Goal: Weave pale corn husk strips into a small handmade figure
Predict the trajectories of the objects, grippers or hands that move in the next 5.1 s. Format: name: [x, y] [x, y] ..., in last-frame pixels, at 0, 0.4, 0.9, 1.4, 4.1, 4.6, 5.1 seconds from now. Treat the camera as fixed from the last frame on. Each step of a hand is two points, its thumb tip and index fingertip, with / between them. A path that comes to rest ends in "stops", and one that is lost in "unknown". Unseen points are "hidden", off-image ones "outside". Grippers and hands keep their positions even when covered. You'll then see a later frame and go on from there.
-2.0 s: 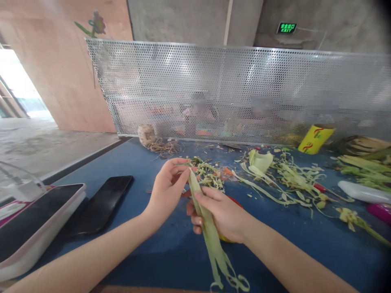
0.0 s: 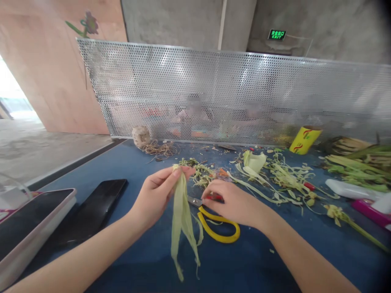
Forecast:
pale corn husk strip bundle: [181, 213] [160, 218] [144, 195] [157, 201] [263, 178] [254, 172] [243, 165]
red and yellow handled scissors: [213, 213] [210, 212] [206, 204] [243, 178] hidden hidden [305, 206]
left hand: [183, 172]/[189, 171] [190, 181]/[187, 196] [168, 161]/[174, 163] [181, 165]/[182, 174] [293, 167]/[292, 171] [293, 165]/[289, 161] [271, 139]/[272, 140]
right hand: [205, 200]/[204, 205] [215, 217]/[209, 209] [217, 212]/[206, 204] [241, 189]/[241, 175] unknown

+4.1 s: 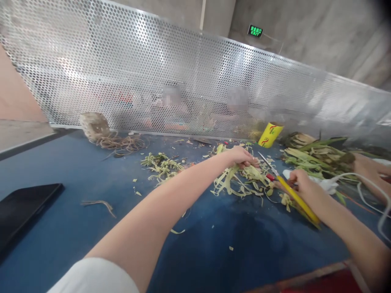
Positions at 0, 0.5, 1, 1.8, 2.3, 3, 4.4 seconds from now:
pale corn husk strip bundle: [231, 175] [222, 170] [210, 163] [97, 206] [95, 212] [136, 210] [148, 230]
red and yellow handled scissors: hidden hidden [265, 202] [230, 209] stops
left hand: [258, 163]/[257, 168] [258, 161]/[255, 157] [237, 136]/[239, 137] [119, 148]/[123, 145] [109, 154]/[120, 153] [111, 157]/[130, 153] [126, 190]/[144, 187]

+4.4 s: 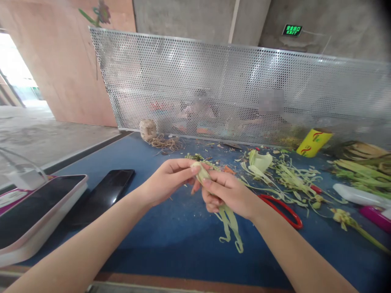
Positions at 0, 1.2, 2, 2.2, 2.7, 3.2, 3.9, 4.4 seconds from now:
pale corn husk strip bundle: [219, 199] [211, 174] [214, 177] [213, 177] [216, 173] [223, 166] [218, 166] [224, 164]
short piece of twine: [163, 187] [163, 187] [169, 181] [167, 177] [173, 172] [214, 168] [212, 172] [222, 168]
left hand: [202, 170]/[212, 171] [161, 176]/[173, 163] [164, 182]/[176, 165] [165, 181]/[167, 157] [177, 173]/[176, 161] [217, 189]/[211, 154] [219, 202]/[219, 170] [183, 175]/[184, 170]
right hand: [203, 180]/[198, 192] [208, 175]/[206, 178] [209, 175]/[207, 179] [208, 176]/[205, 180] [211, 170]/[211, 176] [220, 161]/[220, 165] [217, 166]/[213, 169] [220, 162]/[223, 168]

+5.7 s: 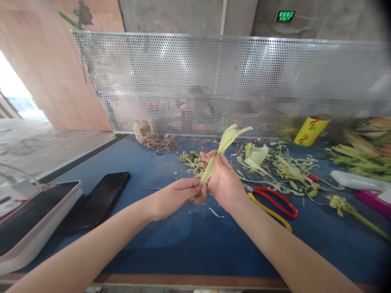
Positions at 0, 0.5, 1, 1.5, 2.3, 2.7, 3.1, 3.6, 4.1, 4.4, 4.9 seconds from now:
pale corn husk strip bundle: [215, 159] [215, 155] [204, 183] [192, 174] [202, 187] [196, 185] [202, 189] [216, 201] [198, 172] [199, 177] [207, 190]
short piece of twine: hidden [170, 207] [160, 211] [166, 195] [194, 169] [192, 171] [196, 169] [200, 199] [193, 179] [188, 168] [189, 169]
left hand: [203, 188]/[204, 198] [186, 170]/[185, 182] [179, 175]/[186, 180] [176, 175]/[178, 177] [184, 167]/[197, 154] [184, 167]/[194, 160] [188, 172]/[192, 174] [190, 176]/[197, 175] [179, 173]/[189, 175] [185, 179]/[193, 190] [189, 180]/[190, 190]
right hand: [215, 156]/[212, 157] [213, 156]/[204, 152] [171, 210]/[167, 208] [175, 195]/[171, 200] [192, 171]/[201, 152] [198, 170]/[196, 155] [198, 166]/[189, 164] [197, 181]/[191, 170] [199, 179]/[188, 157] [199, 173]/[192, 171] [195, 171]/[196, 173]

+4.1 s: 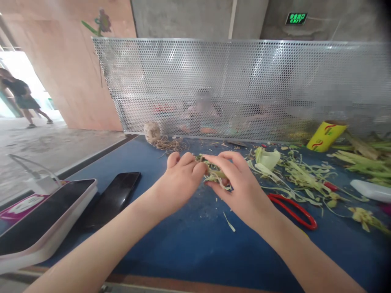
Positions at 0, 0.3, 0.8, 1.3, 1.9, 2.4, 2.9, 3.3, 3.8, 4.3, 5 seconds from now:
pale corn husk strip bundle: [214, 175] [216, 181] [225, 194] [229, 195] [228, 199] [226, 201] [227, 206] [225, 208] [223, 206] [222, 202] [222, 200]
short piece of twine: [212, 183] [208, 171] [208, 172] [218, 164] [221, 161] [222, 161] [217, 163] [214, 170] [211, 169] [210, 173] [214, 167]
left hand: [194, 175]/[203, 178] [201, 182]/[209, 193] [205, 183]/[205, 193] [198, 166]/[219, 161] [214, 181]/[214, 173] [208, 182]/[220, 187] [211, 190]/[215, 194] [205, 173]/[209, 176] [200, 173]/[207, 173] [203, 173]/[201, 154] [213, 174]/[202, 176]
right hand: [215, 182]/[205, 160] [217, 176]/[210, 174] [212, 174]/[212, 176] [220, 166]/[221, 167] [224, 162]/[226, 163] [222, 162]/[223, 166] [215, 168]/[216, 173] [209, 173]/[212, 177] [212, 170]/[216, 172] [212, 173]/[206, 168] [217, 167]/[217, 172]

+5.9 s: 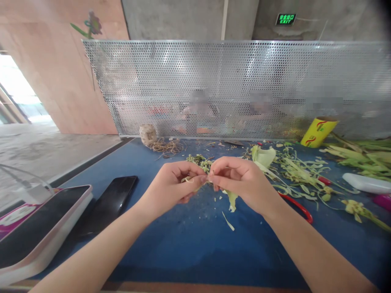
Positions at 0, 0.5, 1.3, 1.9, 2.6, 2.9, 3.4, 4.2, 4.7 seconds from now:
pale corn husk strip bundle: [225, 189] [226, 191] [221, 185] [215, 181] [211, 182] [209, 183] [229, 191] [229, 197] [228, 193]
short piece of twine: [208, 177] [210, 176] [207, 171] [205, 169] [198, 182] [198, 184] [202, 172] [208, 175] [212, 170]
left hand: [208, 178]/[205, 183] [210, 179]/[204, 185] [207, 170]/[203, 180] [201, 167]/[197, 176] [192, 160]/[188, 169] [193, 160]/[189, 169] [200, 166]/[201, 171] [206, 177]/[208, 159] [202, 181]/[215, 172]
right hand: [210, 180]/[213, 179] [213, 179]/[216, 178] [215, 176]/[219, 167] [218, 171]/[219, 174] [205, 197]/[209, 201] [206, 198]/[211, 206] [215, 166]/[215, 174] [208, 178]/[212, 179] [213, 171]/[213, 169]

